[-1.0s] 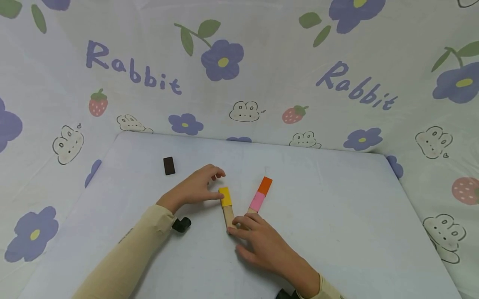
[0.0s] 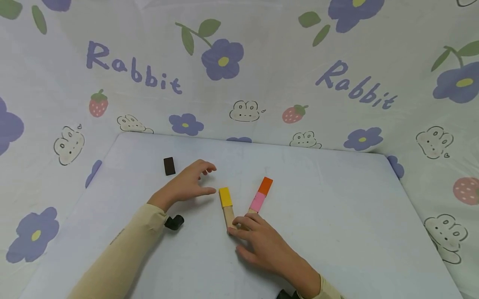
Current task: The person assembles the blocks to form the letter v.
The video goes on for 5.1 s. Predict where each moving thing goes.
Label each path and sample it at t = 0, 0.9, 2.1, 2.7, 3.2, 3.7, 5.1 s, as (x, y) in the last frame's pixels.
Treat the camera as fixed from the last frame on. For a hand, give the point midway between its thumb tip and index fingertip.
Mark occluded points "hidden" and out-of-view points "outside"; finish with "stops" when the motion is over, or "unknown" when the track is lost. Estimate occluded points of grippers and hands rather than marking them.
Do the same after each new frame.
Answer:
left hand: (222, 177) (207, 174) (183, 162) stops

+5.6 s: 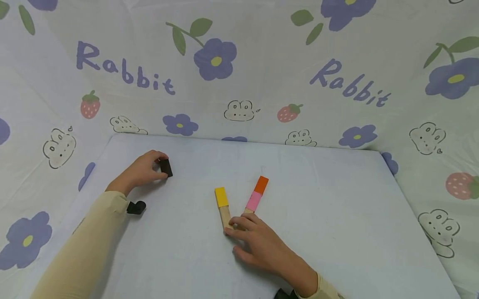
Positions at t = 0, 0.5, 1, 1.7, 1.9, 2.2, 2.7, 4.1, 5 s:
dark brown block: (166, 168) (169, 168) (172, 167) (177, 167) (179, 167) (181, 167) (184, 167) (196, 169) (202, 171)
left hand: (178, 165) (181, 165) (184, 165) (188, 165) (190, 165) (192, 165) (194, 165) (206, 167) (212, 169)

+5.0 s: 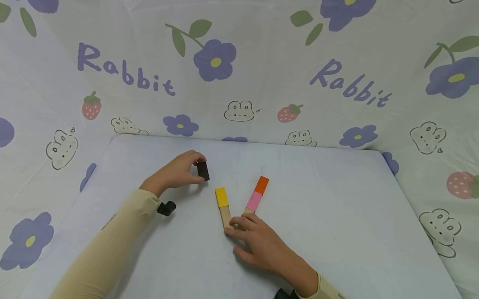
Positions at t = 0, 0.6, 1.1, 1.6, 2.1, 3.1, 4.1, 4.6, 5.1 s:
dark brown block: (203, 171) (208, 172) (209, 173) (211, 173) (214, 175) (217, 178) (217, 179) (218, 179) hidden
left hand: (212, 169) (217, 170) (217, 170) (220, 171) (223, 172) (226, 176) stops

